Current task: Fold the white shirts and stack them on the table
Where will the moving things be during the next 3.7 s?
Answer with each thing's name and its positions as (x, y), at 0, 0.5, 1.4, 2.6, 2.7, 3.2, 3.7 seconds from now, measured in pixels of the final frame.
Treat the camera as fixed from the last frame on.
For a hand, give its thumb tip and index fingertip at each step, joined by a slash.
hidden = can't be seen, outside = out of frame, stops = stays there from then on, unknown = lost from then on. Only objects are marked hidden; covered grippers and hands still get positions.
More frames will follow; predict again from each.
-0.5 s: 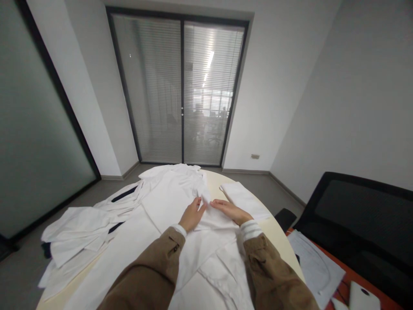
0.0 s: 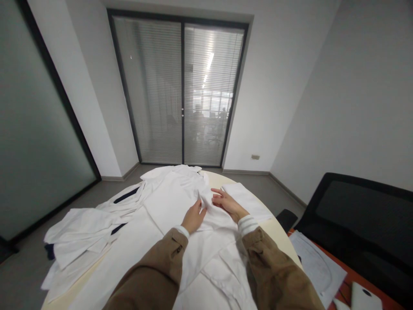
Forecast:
right hand: (211, 199)/(210, 192) (204, 185)/(201, 191) (215, 186)/(221, 182) (216, 195)/(216, 193) (215, 195)/(215, 193) (209, 196)/(208, 196) (225, 181)/(224, 181)

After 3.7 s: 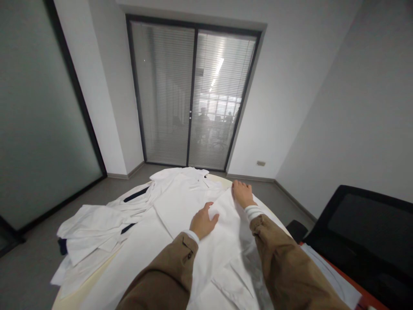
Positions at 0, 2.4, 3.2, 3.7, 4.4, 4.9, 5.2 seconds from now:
white long-sleeved shirt: (208, 248) (210, 251) (203, 253) (205, 258) (204, 259) (205, 272) (206, 265)
left hand: (216, 215)/(213, 204) (198, 223)/(202, 211) unknown
right hand: (235, 187)/(233, 186) (242, 200)/(245, 203) (246, 206)/(249, 207) (251, 220)/(255, 223) (258, 211)/(259, 204) (182, 249)/(185, 229) (175, 266)/(180, 234)

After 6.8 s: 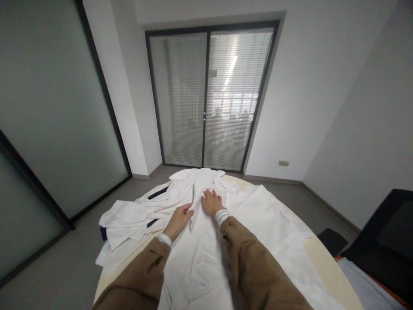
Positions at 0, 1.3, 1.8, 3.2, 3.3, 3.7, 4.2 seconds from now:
white long-sleeved shirt: (216, 241) (241, 262) (246, 262) (251, 265) (250, 265) (247, 262) (246, 260)
left hand: (195, 211)/(195, 203) (223, 258)/(221, 240) (220, 296)/(233, 300) outside/(251, 303) outside/(248, 290) (233, 288)/(235, 254) (237, 292)/(236, 255)

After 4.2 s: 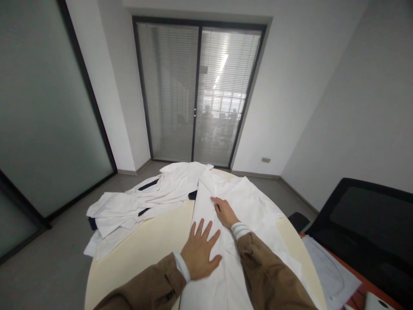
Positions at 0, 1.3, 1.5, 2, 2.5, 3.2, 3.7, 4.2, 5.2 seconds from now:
white long-sleeved shirt: (229, 236) (217, 217) (219, 220) (232, 237) (231, 241) (226, 240) (223, 242) stops
left hand: (221, 259)/(221, 231) (209, 235)/(206, 215) (209, 236)/(207, 215) (212, 248)/(222, 231) (219, 250)/(225, 230) (220, 248)/(224, 229) (215, 237)/(220, 224) (211, 231)/(215, 220) (245, 297)/(251, 288)
right hand: (216, 206)/(211, 198) (208, 173)/(208, 173) (204, 185)/(203, 178) (252, 195)/(256, 197) (245, 192)/(248, 188) (219, 210)/(222, 201) unknown

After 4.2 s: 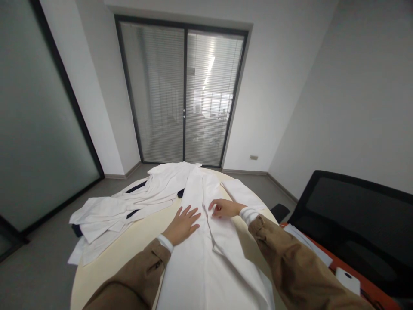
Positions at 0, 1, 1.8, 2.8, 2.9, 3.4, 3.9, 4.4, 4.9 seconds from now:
left hand: (198, 226)/(202, 215) (226, 279)/(232, 270) (217, 293)/(226, 288) (211, 269)/(217, 273) (219, 285)/(226, 285) outside/(230, 296) (211, 302)/(225, 300) (213, 298)/(218, 290) (209, 283)/(220, 255)
right hand: (213, 219)/(209, 212) (218, 232)/(212, 220) (217, 225)/(214, 216) (218, 220)/(214, 216) (218, 220)/(214, 215) (215, 225)/(205, 223) (214, 221)/(210, 220) (214, 218)/(212, 217) (212, 215)/(211, 214)

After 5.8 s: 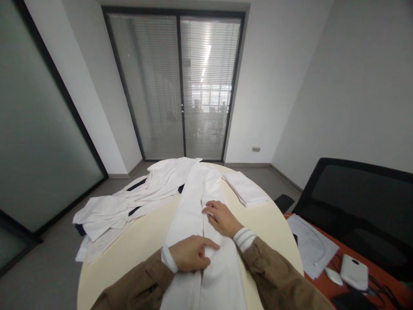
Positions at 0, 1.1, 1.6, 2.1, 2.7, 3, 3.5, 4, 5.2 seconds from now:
white long-sleeved shirt: (204, 227) (200, 223) (199, 216) (197, 210) (200, 213) (200, 213) (199, 214) (198, 214) (204, 217)
left hand: (208, 264)/(218, 243) (209, 259)/(213, 248) (199, 259)/(220, 235) (208, 256)/(219, 235) (207, 255)/(217, 230) (204, 254)/(215, 228) (204, 255)/(215, 229) (207, 246)/(212, 226) (189, 187)/(188, 188)
right hand: (210, 216)/(204, 214) (205, 216)/(202, 200) (218, 182)/(217, 181) (212, 173)/(214, 170) (218, 170)/(220, 169) (221, 169)/(221, 170) (213, 179)/(213, 173) (198, 190)/(203, 184) (215, 180)/(216, 180)

